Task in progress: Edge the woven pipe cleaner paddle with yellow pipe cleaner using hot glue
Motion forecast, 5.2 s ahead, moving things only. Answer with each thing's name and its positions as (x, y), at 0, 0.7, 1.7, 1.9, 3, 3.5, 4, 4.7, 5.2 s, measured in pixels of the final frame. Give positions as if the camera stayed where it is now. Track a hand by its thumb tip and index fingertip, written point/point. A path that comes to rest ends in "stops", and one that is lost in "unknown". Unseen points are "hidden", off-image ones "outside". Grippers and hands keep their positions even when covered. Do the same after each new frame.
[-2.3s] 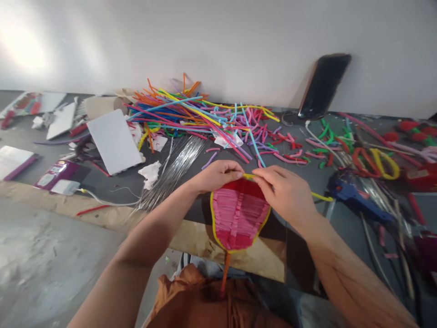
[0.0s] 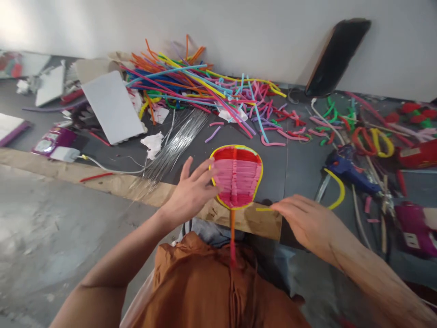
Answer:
yellow pipe cleaner: (333, 205) (289, 201) (301, 186) (301, 189) (300, 188) (298, 189) (306, 175) (307, 155) (283, 143)
left hand: (209, 191)/(224, 194) (229, 225)/(229, 209) (226, 225)/(231, 212) (227, 225)/(232, 210) (230, 213)/(233, 203) (227, 201)/(235, 201) (226, 206)/(244, 204) (228, 210)/(241, 208) (231, 207)/(242, 208)
right hand: (287, 209)/(271, 209) (243, 208)/(240, 208) (254, 201)/(259, 203) (256, 201)/(254, 201) (255, 201)/(256, 205) (255, 201)/(255, 204) (260, 193)/(260, 194) (263, 176)/(264, 179) (265, 169)/(266, 171)

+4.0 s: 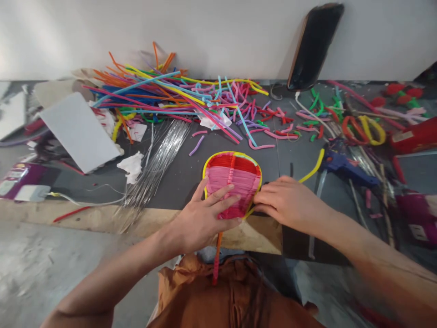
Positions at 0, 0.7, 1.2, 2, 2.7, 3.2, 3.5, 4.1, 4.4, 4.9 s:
yellow pipe cleaner: (301, 180) (299, 158) (273, 146) (258, 168) (256, 168) (253, 168) (254, 171) (254, 177) (254, 181) (256, 183)
right hand: (255, 206)/(255, 206) (256, 187)/(258, 188) (258, 178)/(259, 178) (256, 169)/(257, 170) (256, 167)/(253, 157) (254, 166)/(245, 159) (249, 162)/(240, 156) (241, 157)/(230, 154) (240, 158)/(229, 154) (243, 160)/(227, 154)

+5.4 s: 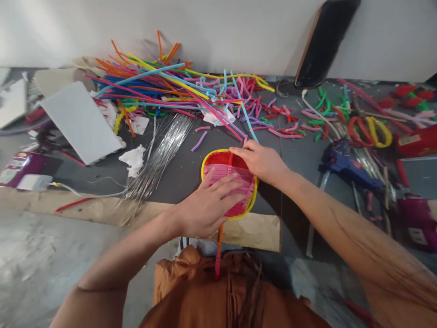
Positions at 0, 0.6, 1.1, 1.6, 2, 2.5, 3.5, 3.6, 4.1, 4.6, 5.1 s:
woven pink and red pipe cleaner paddle: (230, 180) (233, 181) (231, 184) (232, 183) (232, 184) (232, 182) (228, 183) (228, 183) (233, 189) stops
yellow pipe cleaner: (255, 186) (282, 203) (281, 200) (278, 204) (276, 204) (272, 205) (268, 193) (268, 192) (314, 188) (297, 186) (306, 198)
short pink pipe cleaner piece: (246, 140) (246, 140) (246, 140) (246, 140) (246, 140) (246, 140) (246, 140) (246, 140) (246, 140) (243, 143) (234, 97)
left hand: (225, 215)/(244, 197) (223, 215)/(227, 198) (213, 224)/(218, 222) (220, 229)/(222, 220) (220, 230)/(222, 219) (219, 230)/(223, 222) (215, 222)/(226, 223) (220, 222)/(228, 223) (228, 219)/(239, 208) (237, 149)/(235, 142) (227, 110)/(235, 105)
right hand: (244, 156)/(229, 149) (240, 223)/(231, 220) (247, 219)/(236, 218) (248, 219)/(235, 218) (245, 219)/(233, 219) (239, 222)/(229, 220) (255, 220)/(251, 203) (261, 210)/(256, 196) (315, 165)/(311, 160) (294, 190)/(295, 191) (314, 208)/(307, 200)

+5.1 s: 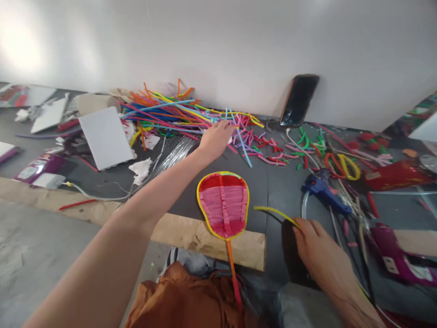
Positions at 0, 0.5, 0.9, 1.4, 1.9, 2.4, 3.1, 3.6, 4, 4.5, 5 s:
woven pink and red pipe cleaner paddle: (223, 205) (232, 216) (231, 216) (232, 213) (242, 214) (233, 218) (229, 218) (229, 219) (227, 204) (253, 162) (245, 158)
yellow pipe cleaner: (290, 220) (283, 184) (281, 181) (284, 198) (260, 176) (276, 211) (277, 219) (253, 180) (288, 216) (287, 205) (251, 227)
left hand: (225, 138)/(232, 135) (230, 204)/(230, 170) (230, 178)/(232, 179) (222, 174)/(226, 176) (228, 184)/(227, 184) (235, 179)/(228, 186) (235, 183)/(229, 188) (237, 185)/(230, 189) (230, 168)/(225, 172) (239, 189)/(241, 190) (239, 185)/(239, 189)
right hand: (297, 230)/(292, 222) (291, 191)/(281, 183) (258, 178)/(252, 176) (257, 181)/(248, 178) (247, 179)/(246, 174) (243, 177)/(239, 177) (241, 183)/(241, 189) (239, 182)/(237, 185) (248, 188)/(249, 195) (283, 161)/(280, 172) (243, 186)/(244, 191)

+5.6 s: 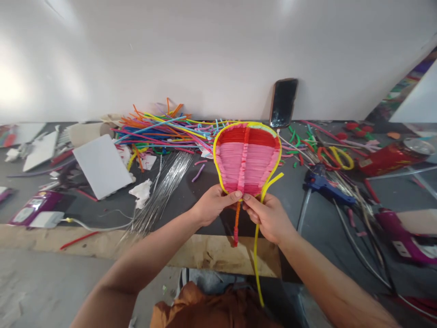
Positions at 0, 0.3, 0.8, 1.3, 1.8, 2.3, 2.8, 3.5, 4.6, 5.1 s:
woven pink and red pipe cleaner paddle: (246, 159) (234, 154) (246, 201) (250, 239) (249, 240) (251, 240) (251, 237) (252, 242) (252, 243) (253, 248)
yellow pipe cleaner: (257, 233) (284, 253) (348, 264) (271, 213) (265, 201) (265, 199) (269, 196) (227, 210) (224, 215) (221, 220)
left hand: (245, 194)/(246, 198) (234, 182)/(235, 186) (230, 218)/(228, 222) (205, 215)/(212, 208) (208, 239)/(216, 229) (220, 239)/(216, 221) (218, 230)/(218, 222) (222, 231)/(215, 217) (215, 224)/(217, 223) (213, 224)/(211, 219)
right hand: (242, 194)/(245, 201) (253, 217)/(247, 210) (313, 244)/(304, 231) (278, 214)/(270, 212) (223, 208)/(223, 212) (226, 206)/(223, 213) (231, 203)/(222, 206) (240, 210)/(230, 210) (238, 211)/(228, 212) (228, 212)/(223, 219)

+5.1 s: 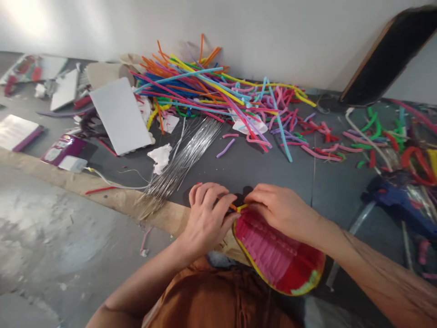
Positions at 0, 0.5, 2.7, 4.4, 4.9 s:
woven pink and red pipe cleaner paddle: (277, 248) (289, 246) (275, 238) (273, 234) (274, 234)
yellow pipe cleaner: (243, 207) (355, 266) (348, 253) (332, 229) (332, 229)
blue hot glue gun: (401, 205) (401, 205) outside hidden (345, 196)
left hand: (234, 210)/(233, 204) (285, 209)/(272, 203) (275, 190)/(271, 193) (278, 196)/(269, 185) (279, 194)/(268, 182)
right hand: (254, 201)/(245, 206) (288, 198)/(278, 198) outside unknown

